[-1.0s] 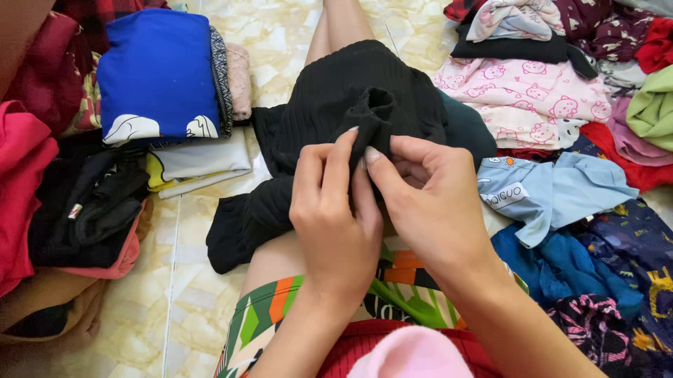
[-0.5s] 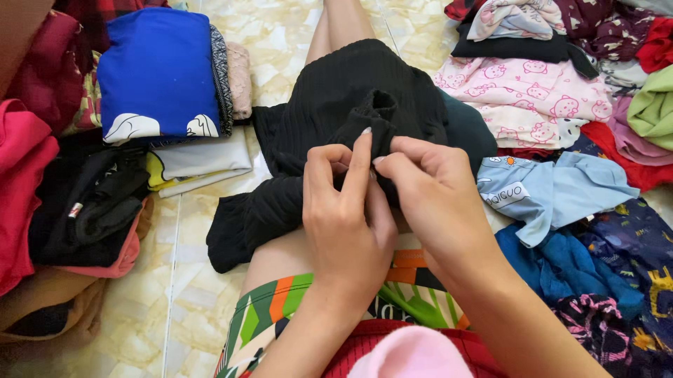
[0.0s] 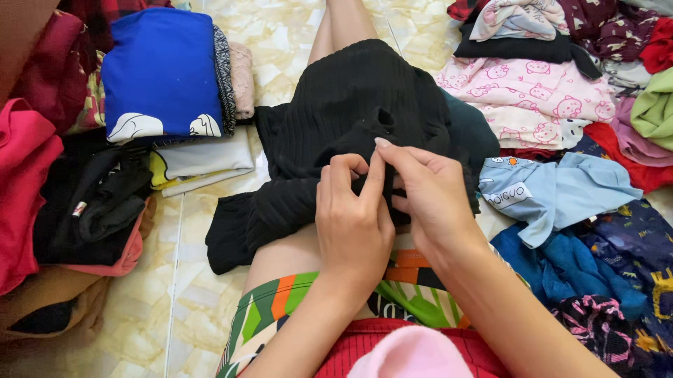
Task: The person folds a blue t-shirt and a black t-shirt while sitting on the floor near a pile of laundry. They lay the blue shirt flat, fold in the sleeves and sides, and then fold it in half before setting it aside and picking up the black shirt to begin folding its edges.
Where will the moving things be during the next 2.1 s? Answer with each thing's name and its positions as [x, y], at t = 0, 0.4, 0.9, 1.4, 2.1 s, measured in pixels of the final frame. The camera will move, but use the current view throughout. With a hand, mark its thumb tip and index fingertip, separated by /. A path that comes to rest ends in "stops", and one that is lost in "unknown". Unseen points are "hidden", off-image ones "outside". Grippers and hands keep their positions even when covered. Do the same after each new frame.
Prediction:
left hand: [369, 194]/[380, 156] [372, 193]/[378, 167] [378, 191]/[382, 185] [381, 190]/[384, 189] [385, 188]/[385, 189]
right hand: [377, 150]/[376, 168] [379, 155]/[375, 166] [389, 161]/[382, 174] stops

